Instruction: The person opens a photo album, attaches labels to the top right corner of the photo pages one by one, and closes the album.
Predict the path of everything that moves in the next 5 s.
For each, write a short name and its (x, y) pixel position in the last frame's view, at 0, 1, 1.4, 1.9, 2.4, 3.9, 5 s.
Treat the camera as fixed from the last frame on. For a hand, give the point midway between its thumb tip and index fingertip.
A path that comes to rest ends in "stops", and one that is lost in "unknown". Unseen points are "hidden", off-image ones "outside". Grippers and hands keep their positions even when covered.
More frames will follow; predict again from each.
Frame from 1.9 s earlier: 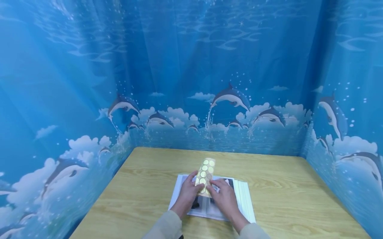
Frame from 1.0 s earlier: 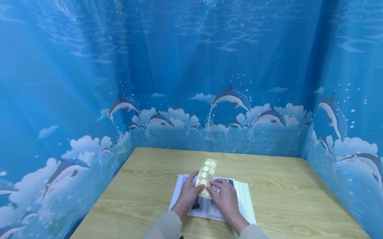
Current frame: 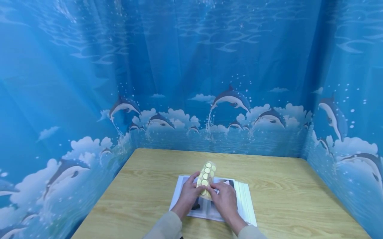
right hand: (207, 186) (209, 186) (209, 186) (210, 186) (216, 182) (209, 186) (208, 188)

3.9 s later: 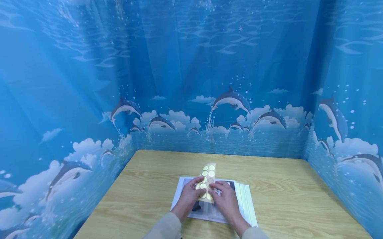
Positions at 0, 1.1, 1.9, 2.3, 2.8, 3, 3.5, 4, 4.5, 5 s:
sheet of round gold stickers: (207, 183) (206, 186) (207, 185) (207, 185) (195, 182) (188, 179) (171, 179) (161, 182) (163, 186) (167, 184)
round gold sticker: hidden hidden hidden (213, 187) (217, 187) (219, 187) (222, 187) (225, 187) (227, 188) (228, 188)
left hand: (205, 184) (204, 185) (203, 185) (202, 185) (190, 183) (182, 181) (165, 182) (155, 185) (155, 182) (167, 178)
right hand: (210, 187) (209, 189) (212, 189) (214, 187) (219, 186) (222, 186) (224, 187) (227, 187) (229, 187) (231, 188)

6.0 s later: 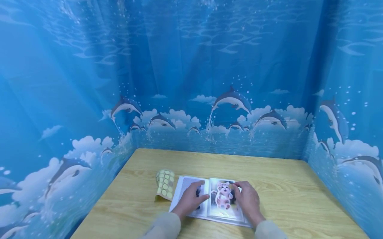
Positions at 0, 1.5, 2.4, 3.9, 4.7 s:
right hand: (234, 185) (235, 180) (231, 186) (227, 191) (227, 190)

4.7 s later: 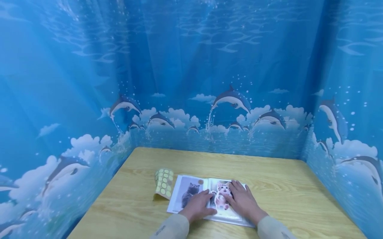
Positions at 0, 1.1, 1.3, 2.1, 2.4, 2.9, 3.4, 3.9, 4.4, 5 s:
right hand: (226, 190) (228, 192) (226, 192) (231, 194) (232, 196) (235, 196) (236, 197) (236, 197) (233, 194) (231, 189)

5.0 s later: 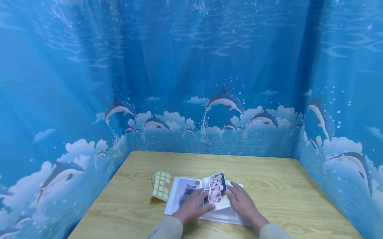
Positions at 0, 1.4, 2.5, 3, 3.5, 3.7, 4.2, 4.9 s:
left hand: (212, 200) (196, 183) (178, 189) stops
right hand: (227, 189) (210, 191) (219, 199) unknown

